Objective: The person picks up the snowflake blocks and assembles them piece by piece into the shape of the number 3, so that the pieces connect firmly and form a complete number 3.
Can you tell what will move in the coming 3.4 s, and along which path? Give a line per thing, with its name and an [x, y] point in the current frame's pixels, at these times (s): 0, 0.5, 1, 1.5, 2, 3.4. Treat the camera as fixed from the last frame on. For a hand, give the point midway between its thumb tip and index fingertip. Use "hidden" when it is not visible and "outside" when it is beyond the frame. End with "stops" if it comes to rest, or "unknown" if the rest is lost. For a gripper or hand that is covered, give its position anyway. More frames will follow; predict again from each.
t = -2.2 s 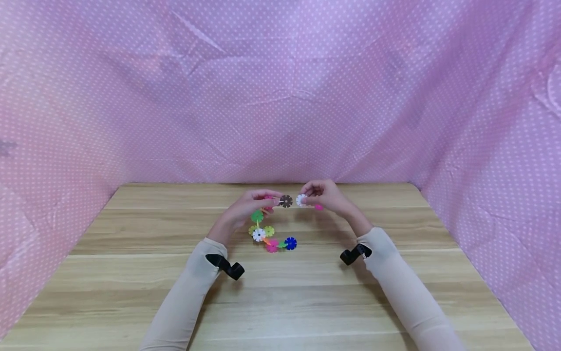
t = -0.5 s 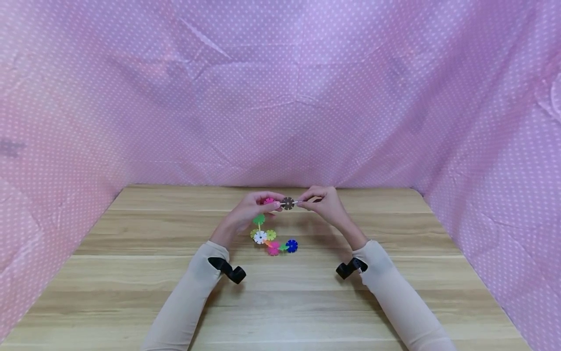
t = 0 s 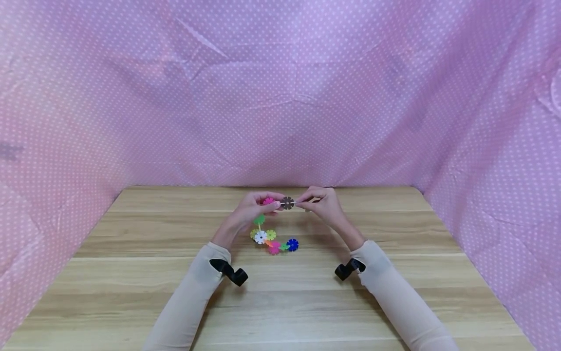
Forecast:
right hand: [295, 203] [294, 201] [295, 201] [311, 204] [320, 209] [314, 216]

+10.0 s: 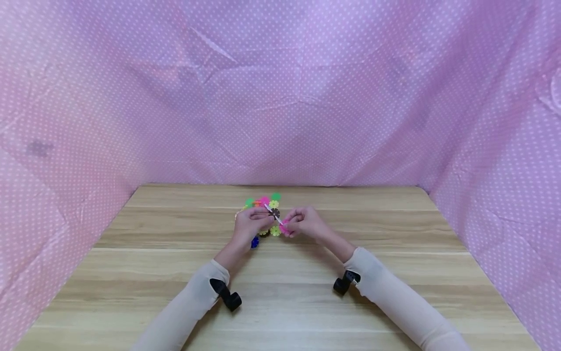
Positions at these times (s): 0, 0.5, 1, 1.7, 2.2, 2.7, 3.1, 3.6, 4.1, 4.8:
multicolored snowflake block chain: [257, 203] [247, 192] [255, 184] [256, 181] [263, 181] [264, 182] [271, 178] [272, 176] stops
pink snowflake block: [285, 227] [277, 225] [274, 224] [274, 223] [276, 224] [280, 226] [273, 225] stops
yellow snowflake block: [275, 231] [275, 231] [275, 231] [282, 230] [287, 201] stops
left hand: [269, 216] [264, 212] [266, 208] [266, 205] [271, 206] [275, 208] stops
right hand: [281, 227] [281, 230] [275, 232] [282, 230] [286, 200] stops

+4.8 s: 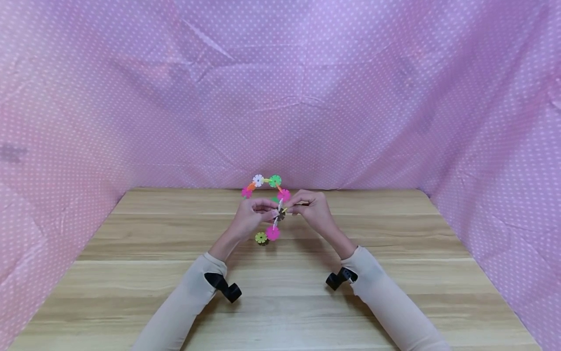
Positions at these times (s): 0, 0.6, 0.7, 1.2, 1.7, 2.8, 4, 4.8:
multicolored snowflake block chain: [275, 181] [277, 179] [277, 179] [267, 178] [254, 171] [257, 171] [272, 174] [276, 176]
white snowflake block: [275, 223] [277, 221] [278, 220] [273, 219] [263, 212] [261, 211] [272, 215] [269, 216]
pink snowflake block: [273, 233] [273, 231] [275, 230] [271, 229] [261, 221] [259, 219] [268, 225] [264, 225]
yellow snowflake block: [286, 209] [287, 207] [288, 206] [282, 203] [272, 195] [272, 196] [284, 204] [281, 206]
yellow snowflake block: [260, 237] [260, 237] [260, 237] [260, 237] [260, 237] [267, 237] [295, 200] [290, 203]
brown snowflake block: [263, 241] [263, 241] [263, 241] [263, 241] [263, 241] [265, 241] [282, 233] [282, 233]
left hand: [275, 212] [276, 209] [278, 208] [271, 206] [260, 198] [259, 198] [271, 206] [269, 205]
right hand: [283, 208] [284, 207] [285, 206] [284, 203] [277, 234] [263, 242] [294, 199] [288, 202]

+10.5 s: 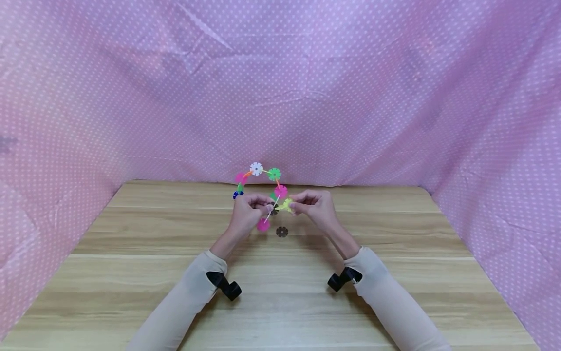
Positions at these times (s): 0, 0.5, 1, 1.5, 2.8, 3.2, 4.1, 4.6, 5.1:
multicolored snowflake block chain: [274, 174] [276, 172] [271, 182] [262, 209] [252, 221] stops
white snowflake block: [269, 215] [268, 215] [273, 221] [278, 240] [273, 240] stops
pink snowflake block: [263, 224] [263, 224] [270, 231] [280, 250] stops
yellow snowflake block: [280, 207] [280, 206] [282, 206] [280, 223] [268, 224] stops
yellow snowflake block: [288, 205] [289, 203] [289, 202] [286, 215] [270, 214] stops
brown snowflake block: [281, 231] [281, 231] [281, 231] [281, 231] [281, 231] [284, 232] [280, 209] stops
right hand: [288, 203] [289, 201] [290, 198] [284, 212] [278, 234] [280, 236] [279, 208] stops

